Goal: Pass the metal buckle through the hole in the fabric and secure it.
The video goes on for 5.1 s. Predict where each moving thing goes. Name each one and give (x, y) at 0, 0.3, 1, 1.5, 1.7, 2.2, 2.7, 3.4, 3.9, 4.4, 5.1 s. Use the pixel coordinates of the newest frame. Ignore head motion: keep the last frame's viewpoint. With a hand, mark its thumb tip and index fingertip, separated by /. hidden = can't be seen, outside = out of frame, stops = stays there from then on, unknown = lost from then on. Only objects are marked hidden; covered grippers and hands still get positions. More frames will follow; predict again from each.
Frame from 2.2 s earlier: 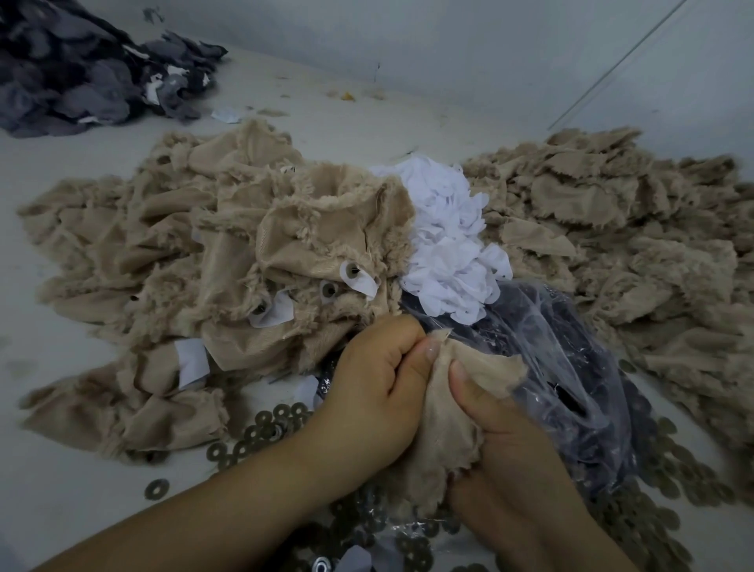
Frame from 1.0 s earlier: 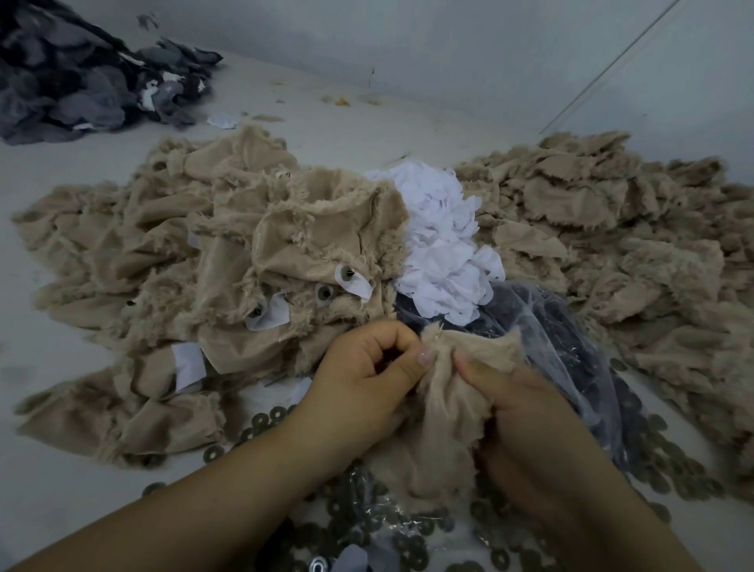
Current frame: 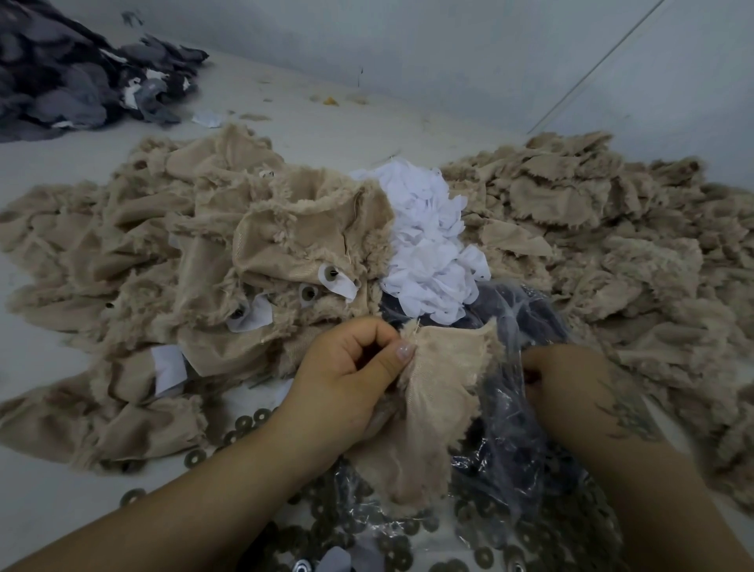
left hand: (407, 342)/(406, 369) (408, 342)/(405, 368) (410, 339)/(410, 366) (406, 343)/(407, 368) (404, 342)/(407, 368) (409, 338)/(404, 370) (428, 355)/(416, 369) (426, 368)/(409, 376) (427, 360)/(415, 369) (413, 350)/(406, 369) (419, 356)/(409, 373)
right hand: (513, 371)/(502, 370) (512, 382)/(504, 384) (532, 393)/(519, 398) (516, 393)/(503, 397) (531, 386)/(515, 390) (478, 425)/(461, 438) (431, 392)/(418, 358) (444, 391)/(440, 395) (435, 359)/(431, 348) (442, 357)/(430, 341) (436, 361)/(436, 345)

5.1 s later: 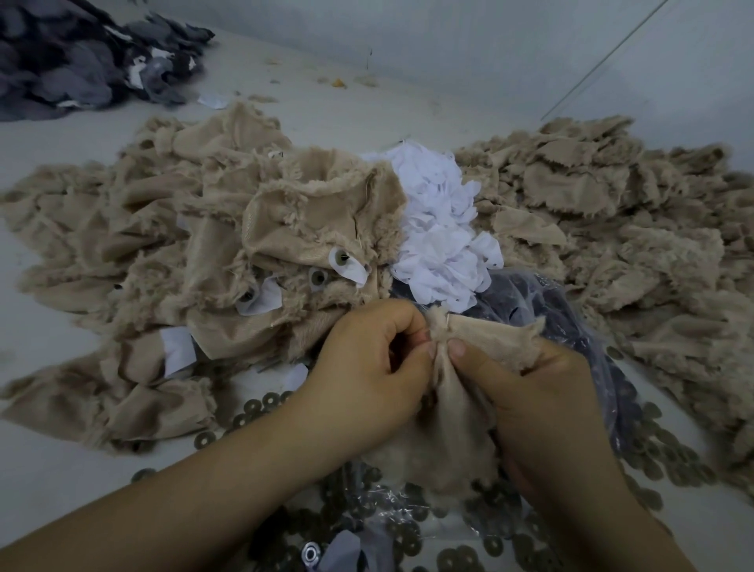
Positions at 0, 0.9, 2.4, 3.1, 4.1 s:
beige furry fabric piece: (450, 403) (443, 403) (451, 462) (425, 442) (394, 479)
left hand: (431, 342)/(421, 360) (428, 364)/(418, 357) (414, 472)/(443, 468) (393, 462)/(421, 454) (416, 425)/(390, 404)
right hand: (450, 347)/(450, 331) (446, 352)/(449, 340) (493, 540)/(514, 529) (439, 454)/(421, 452) (418, 397)/(409, 387)

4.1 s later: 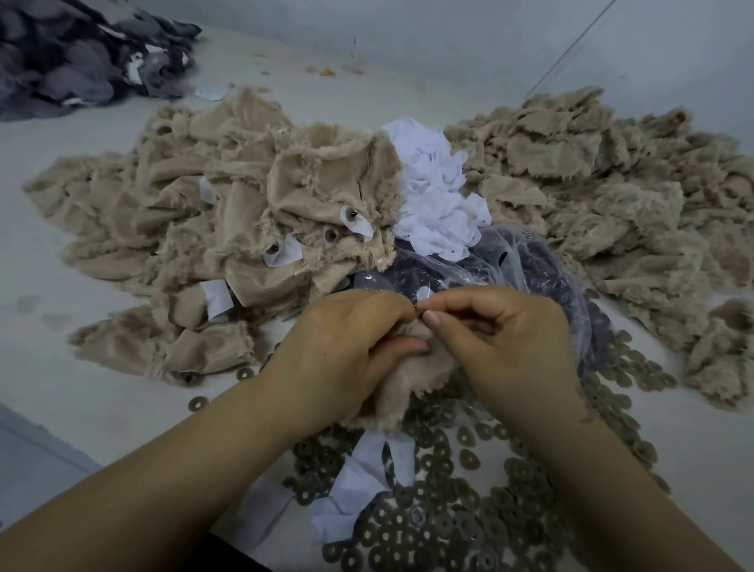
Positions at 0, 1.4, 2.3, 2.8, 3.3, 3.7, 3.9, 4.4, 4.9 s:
beige furry fabric piece: (410, 375) (412, 372) (388, 358) (394, 328) (405, 316) (423, 296) (437, 292) (439, 292) (442, 298)
bunch of white fabric scraps: (359, 479) (359, 479) (361, 438) (362, 411) (384, 401) stops
pile of olive washers: (471, 486) (471, 486) (503, 444) (525, 416) (485, 432) (464, 420) (459, 410) (459, 427) (459, 427)
left hand: (425, 331)/(403, 321) (415, 314)/(396, 318) (374, 312)/(349, 315) (370, 280)/(345, 286) (388, 264)/(361, 265) (407, 247)/(385, 248) (429, 246)/(411, 240) (438, 248)/(437, 226) (434, 242)/(430, 260)

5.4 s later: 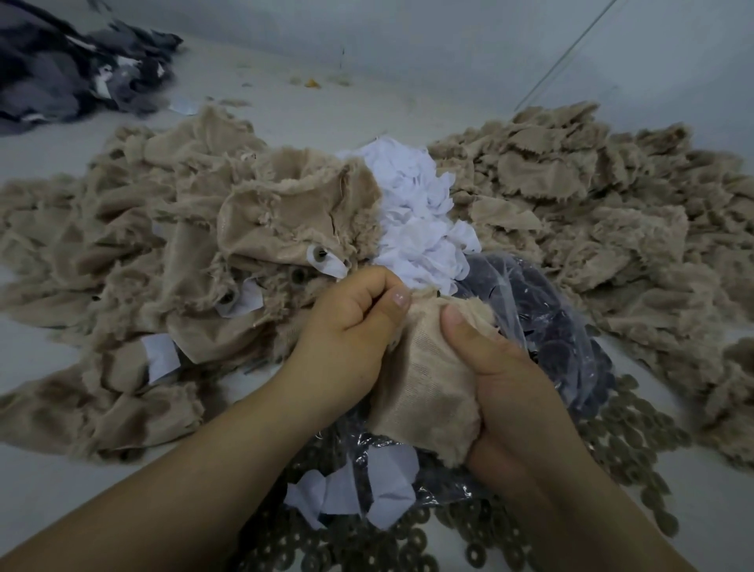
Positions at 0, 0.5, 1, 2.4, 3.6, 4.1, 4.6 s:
beige furry fabric piece: (426, 372) (429, 372) (406, 334) (424, 342) (423, 358) (427, 356) (402, 362)
left hand: (407, 288)/(401, 324) (420, 302)/(412, 324) (391, 280)/(391, 296) (418, 325)/(416, 324) (416, 332)/(411, 338) (413, 326)/(431, 327) (408, 242)/(409, 247)
right hand: (439, 310)/(401, 308) (436, 311)/(398, 317) (433, 399)/(435, 396) (429, 326)/(418, 305) (431, 333)/(419, 320) (428, 336)/(439, 280) (421, 336)/(415, 321)

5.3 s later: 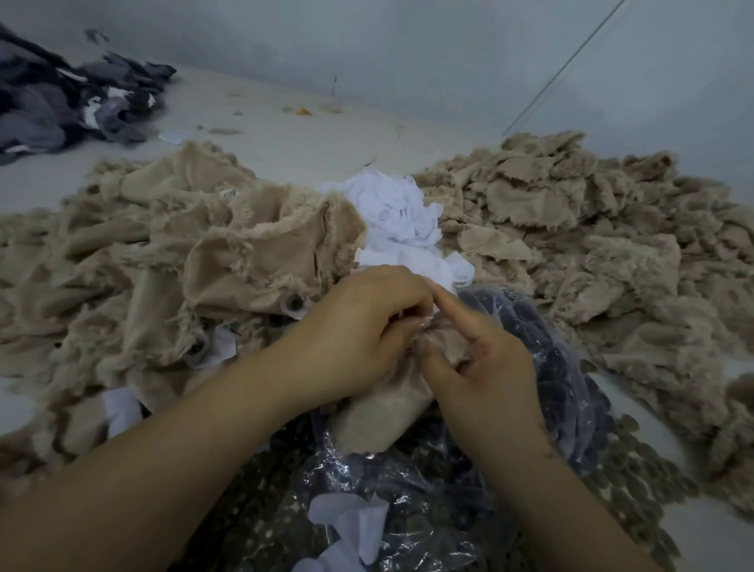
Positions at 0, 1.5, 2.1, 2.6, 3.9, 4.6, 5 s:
beige furry fabric piece: (395, 395) (398, 412) (402, 405) (406, 403) (387, 455) (393, 441) (396, 437)
white fabric strip with holes: hidden (426, 319) (404, 258) (380, 286) (416, 340) (395, 340) (408, 354)
left hand: (418, 317)/(413, 323) (419, 322)/(425, 325) (405, 255)/(400, 270) (377, 254)/(395, 266) (428, 358)/(425, 339) (396, 337)/(410, 350) (402, 358)/(403, 339)
right hand: (416, 341)/(420, 274) (421, 354)/(428, 272) (431, 354)/(435, 305) (436, 360)/(441, 320) (405, 389)/(401, 393) (394, 377)/(432, 259) (411, 374)/(391, 358)

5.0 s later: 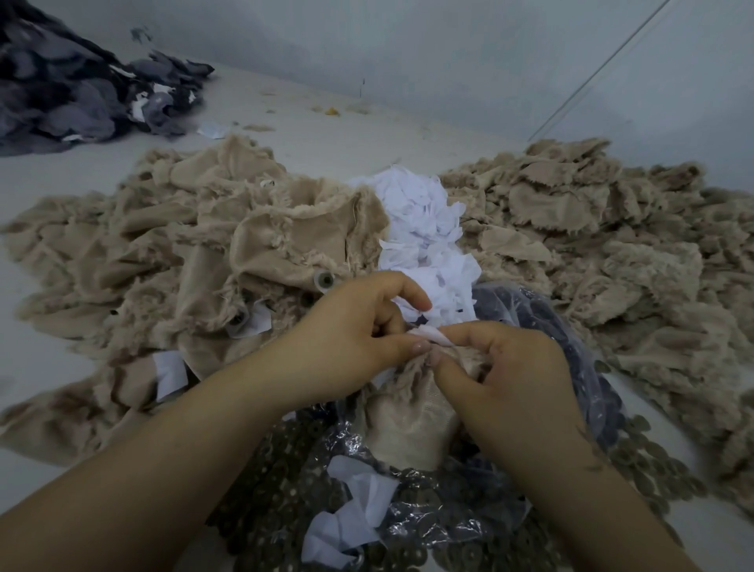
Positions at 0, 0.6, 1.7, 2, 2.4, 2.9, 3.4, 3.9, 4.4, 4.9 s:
beige furry fabric piece: (415, 410) (416, 414) (418, 402) (411, 409) (413, 403) (423, 407) (426, 398) (440, 401) (433, 399) (421, 401)
white fabric strip with holes: (429, 336) (418, 339) (453, 340) (441, 355) (426, 348) (436, 363) (442, 331) (470, 351) (460, 345) (452, 339)
left hand: (424, 340)/(425, 322) (397, 390)/(389, 387) (417, 326)/(421, 303) (436, 316)/(419, 327) (396, 320)/(405, 309) (386, 365)/(422, 338) (407, 339)/(410, 345) (438, 349)/(434, 367) (428, 335)/(422, 351) (422, 329)/(417, 341)
right hand: (431, 355)/(413, 339) (427, 359)/(410, 341) (444, 361)/(433, 291) (433, 368)/(425, 286) (427, 360)/(429, 288) (429, 332)/(431, 323) (437, 330)/(433, 315) (431, 340)/(448, 304) (431, 344)/(440, 296) (435, 352)/(430, 292)

